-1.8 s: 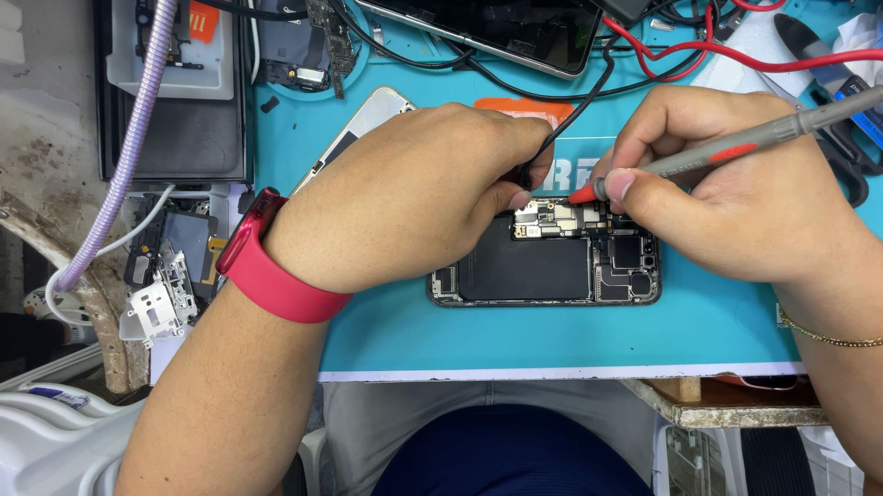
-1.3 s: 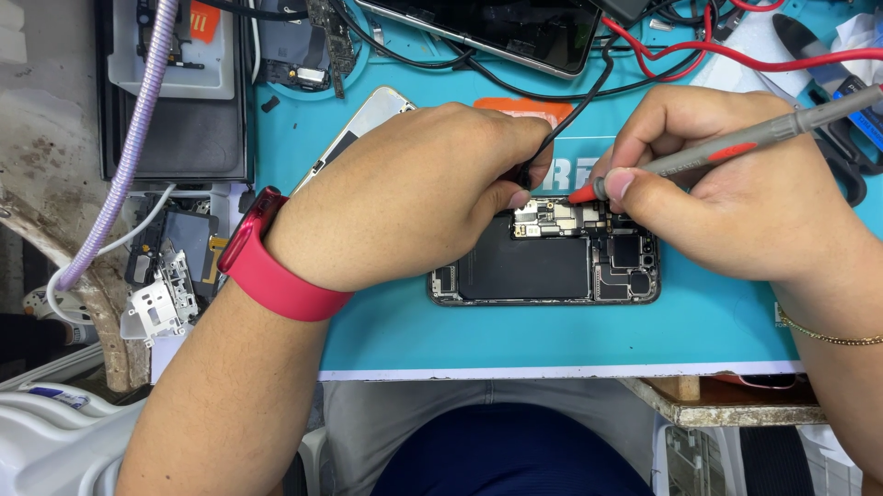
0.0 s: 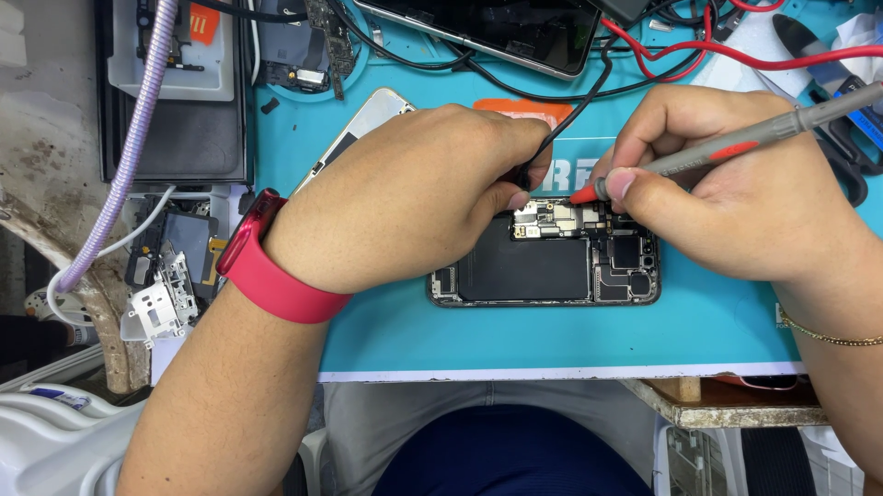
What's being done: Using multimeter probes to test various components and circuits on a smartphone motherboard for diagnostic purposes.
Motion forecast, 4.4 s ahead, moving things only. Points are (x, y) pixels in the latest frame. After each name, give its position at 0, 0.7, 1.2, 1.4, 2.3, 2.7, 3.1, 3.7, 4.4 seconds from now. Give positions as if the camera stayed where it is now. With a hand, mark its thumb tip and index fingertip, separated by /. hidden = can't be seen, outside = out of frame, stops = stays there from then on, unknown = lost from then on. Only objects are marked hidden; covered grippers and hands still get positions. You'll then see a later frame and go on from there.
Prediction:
gray multimeter probe with red tip: (727, 146) (728, 146) (753, 112) (753, 113) (725, 137) stops
right hand: (614, 173)/(622, 184) (616, 173)/(624, 184) (640, 130)/(632, 151) (619, 147)/(635, 163) (592, 174)/(626, 183) stops

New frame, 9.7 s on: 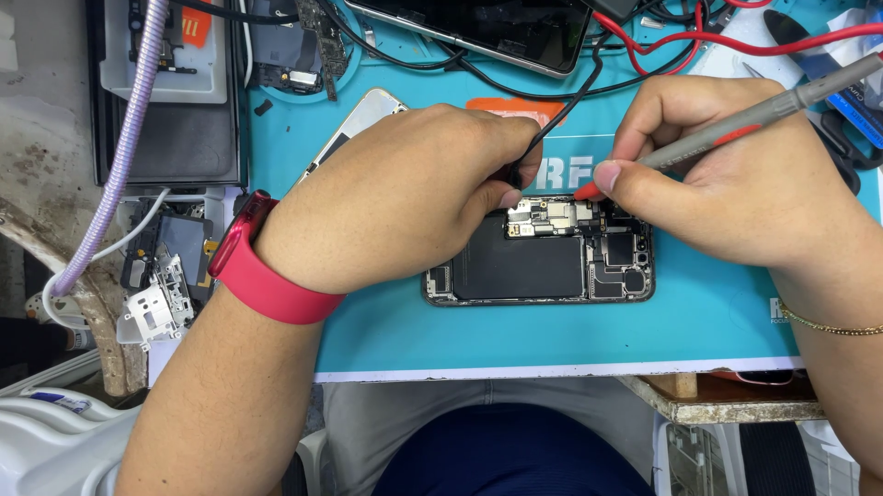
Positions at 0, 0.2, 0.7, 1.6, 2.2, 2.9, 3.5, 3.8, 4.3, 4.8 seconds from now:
gray multimeter probe with red tip: (728, 128) (729, 128) (751, 98) (729, 119) stops
right hand: (595, 169)/(627, 180) (597, 169)/(630, 181) (637, 114)/(644, 135) (593, 154)/(637, 173) (591, 155)/(634, 175) stops

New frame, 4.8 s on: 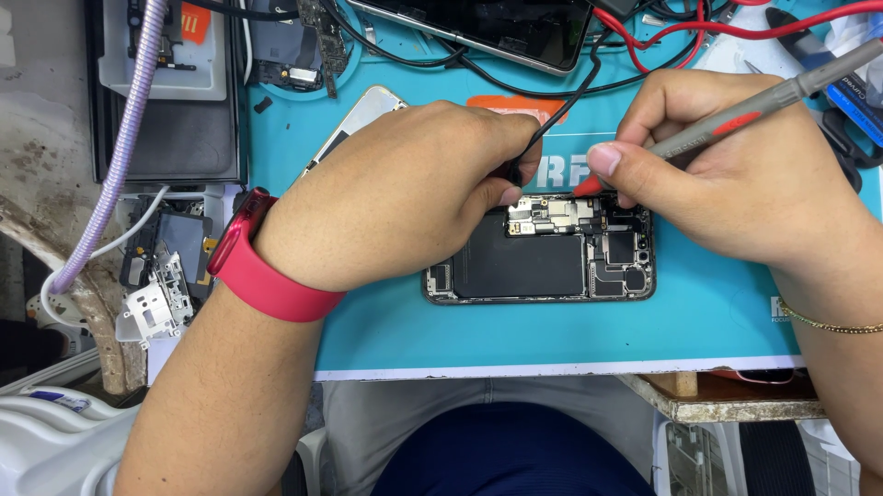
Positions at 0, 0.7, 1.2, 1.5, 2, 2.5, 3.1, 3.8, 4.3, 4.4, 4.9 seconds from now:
gray multimeter probe with red tip: (728, 118) (730, 118) (729, 119) (727, 121) (729, 118) (727, 122) (728, 120) (736, 126) (736, 135) stops
right hand: (591, 155)/(630, 172) (593, 151)/(630, 172) (591, 155)/(630, 172) (590, 156)/(630, 174) (593, 151)/(628, 170) (586, 158)/(629, 175) (590, 152)/(630, 172) (605, 131)/(627, 147) (595, 162)/(626, 174) stops

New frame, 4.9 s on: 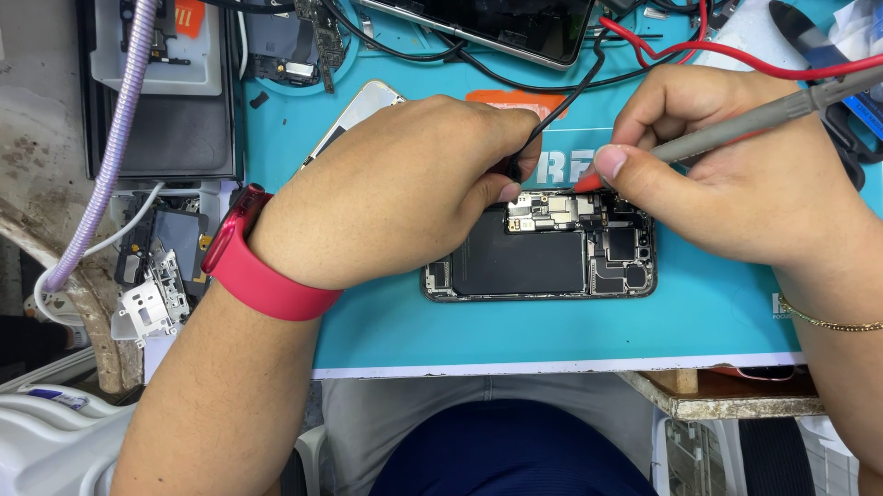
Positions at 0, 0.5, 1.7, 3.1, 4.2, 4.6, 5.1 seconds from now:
gray multimeter probe with red tip: (737, 130) (737, 129) (739, 122) (726, 144) stops
right hand: (596, 154)/(628, 166) (596, 154)/(628, 166) (600, 144)/(631, 162) (584, 184)/(607, 187) stops

